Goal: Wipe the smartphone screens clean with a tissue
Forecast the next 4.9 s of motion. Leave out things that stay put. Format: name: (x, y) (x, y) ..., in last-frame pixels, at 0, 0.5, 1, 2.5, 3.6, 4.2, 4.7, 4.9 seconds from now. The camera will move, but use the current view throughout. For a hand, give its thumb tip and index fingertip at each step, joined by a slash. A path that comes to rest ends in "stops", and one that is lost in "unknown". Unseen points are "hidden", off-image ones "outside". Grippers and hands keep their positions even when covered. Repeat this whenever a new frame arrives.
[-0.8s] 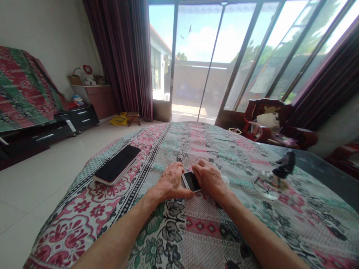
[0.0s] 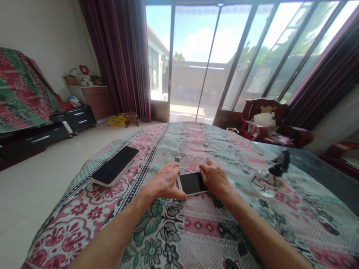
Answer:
white tissue: (231, 183) (230, 184) (240, 187) (232, 183) (235, 181) (233, 176) (232, 176) (206, 172)
left hand: (184, 197)/(181, 178) (182, 190)/(183, 173) (190, 193)/(190, 174) (207, 197)/(196, 178) (212, 194)/(195, 179) stops
right hand: (201, 167)/(201, 172) (202, 167)/(201, 172) (213, 167)/(209, 166) (202, 170)/(202, 175) (205, 167)/(206, 174) (203, 168)/(203, 174) (203, 167)/(201, 171) (207, 172)/(207, 177)

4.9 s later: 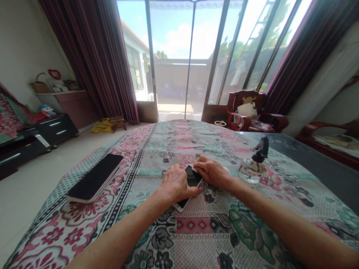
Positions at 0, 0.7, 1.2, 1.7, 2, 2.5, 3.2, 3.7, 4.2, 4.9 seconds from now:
white smartphone: (187, 187) (186, 185) (183, 177) (181, 175) (181, 175) (180, 175) (180, 174) stops
white tissue: (195, 169) (194, 166) (194, 163) (194, 164) (194, 165) (193, 164) (194, 165) (198, 170) (195, 166) (199, 176)
left hand: (202, 190)/(186, 177) (196, 190)/(185, 175) (190, 188)/(185, 171) (185, 186)/(180, 171) (185, 187)/(181, 171) (185, 187)/(180, 172) (184, 187)/(181, 171) (179, 187)/(177, 169) (172, 184)/(174, 169) (169, 184)/(171, 168)
right hand: (196, 169)/(196, 173) (198, 167)/(197, 172) (194, 162)/(192, 165) (196, 164)/(193, 166) (196, 165)/(193, 167) (195, 163)/(192, 166) (198, 167)/(195, 168) (200, 170)/(197, 170) (199, 167)/(195, 167) (203, 176)/(200, 176)

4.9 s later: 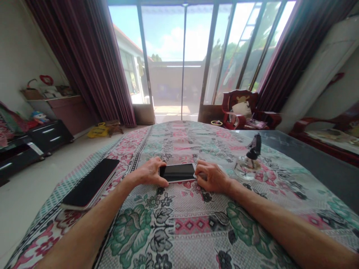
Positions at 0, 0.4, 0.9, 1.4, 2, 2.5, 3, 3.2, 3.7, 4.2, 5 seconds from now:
white tissue: (196, 176) (195, 173) (194, 169) (196, 167) (195, 169) (195, 171) (188, 175) (203, 171) (188, 176) (183, 174) (206, 169)
right hand: (199, 175)/(197, 176) (195, 162)/(193, 165) (197, 170)/(195, 170) (198, 167)/(197, 169) (196, 161)/(195, 163) (199, 171)/(198, 174) (190, 175)/(191, 179) (176, 178)/(179, 182) (190, 175)/(192, 180) (187, 174)/(187, 179) (178, 173)/(180, 178)

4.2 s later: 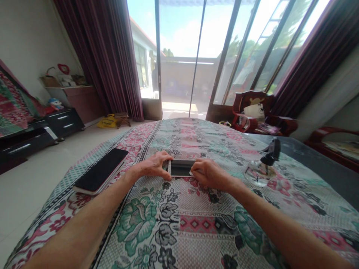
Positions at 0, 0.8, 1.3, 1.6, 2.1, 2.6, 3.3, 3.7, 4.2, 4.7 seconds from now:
white tissue: (191, 173) (216, 170) (218, 169) (221, 169) (221, 169) (221, 168) (222, 171) (223, 172) (212, 158) (209, 172)
left hand: (170, 180)/(175, 161) (171, 180)/(175, 162) (171, 180)/(175, 162) (170, 180)/(175, 162) (170, 180)/(175, 162) (171, 180)/(175, 162) (176, 176)/(176, 167) (177, 176)/(176, 167) (178, 177)/(175, 170) (180, 184)/(179, 176)
right hand: (195, 173)/(195, 178) (185, 171)/(188, 176) (188, 173)/(190, 178) (189, 173)/(190, 178) (190, 170)/(191, 174) (190, 170)/(191, 175) (192, 174)/(193, 179) (191, 175)/(191, 180) (209, 157)/(208, 160) (199, 159)/(197, 160)

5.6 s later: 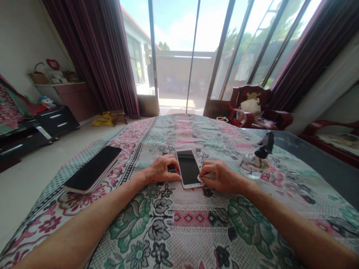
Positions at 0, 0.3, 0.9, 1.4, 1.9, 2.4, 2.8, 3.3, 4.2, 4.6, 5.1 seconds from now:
white tissue: (204, 177) (201, 182) (230, 175) (232, 175) (227, 174) (224, 176) (217, 176) (194, 169) (219, 178) (220, 181) (221, 185)
left hand: (181, 179)/(178, 172) (181, 179)/(178, 172) (181, 179)/(178, 172) (181, 179)/(178, 172) (181, 177)/(178, 172) (180, 177)/(177, 173) (179, 176)/(177, 173) (180, 176)/(177, 173) (179, 175)/(177, 173) (178, 174)/(177, 172) (179, 172)/(180, 166)
right hand: (202, 179)/(200, 183) (201, 182)/(203, 189) (198, 182)/(203, 190) (197, 182)/(203, 189) (189, 178)/(192, 184) (188, 177)/(191, 183) (186, 180)/(190, 187) (194, 168)/(194, 173) (185, 178)/(187, 185) (187, 182)/(187, 189) (200, 168)/(199, 173)

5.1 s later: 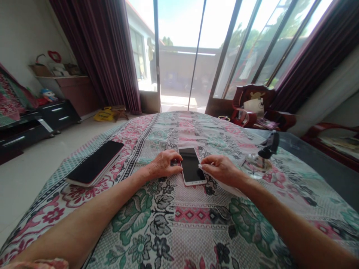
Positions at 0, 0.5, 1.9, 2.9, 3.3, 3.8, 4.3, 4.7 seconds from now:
white smartphone: (191, 165) (191, 165) (180, 169) (183, 172) (183, 171) (182, 171) (177, 159) (179, 160)
white tissue: (223, 184) (222, 184) (221, 182) (199, 166) (199, 166) (199, 165) (209, 155) (207, 161)
left hand: (181, 169)/(182, 163) (180, 168)/(182, 163) (179, 181)/(187, 159) (188, 186)/(195, 166) (188, 186)/(194, 167) (188, 185)/(193, 167) (179, 170)/(188, 151) (180, 169)/(188, 151)
right hand: (203, 166)/(201, 171) (201, 165)/(199, 169) (201, 162)/(199, 164) (202, 166)/(198, 166) (199, 166)/(198, 166) (200, 164)/(198, 166) (209, 154)/(206, 155) (204, 160)/(202, 160)

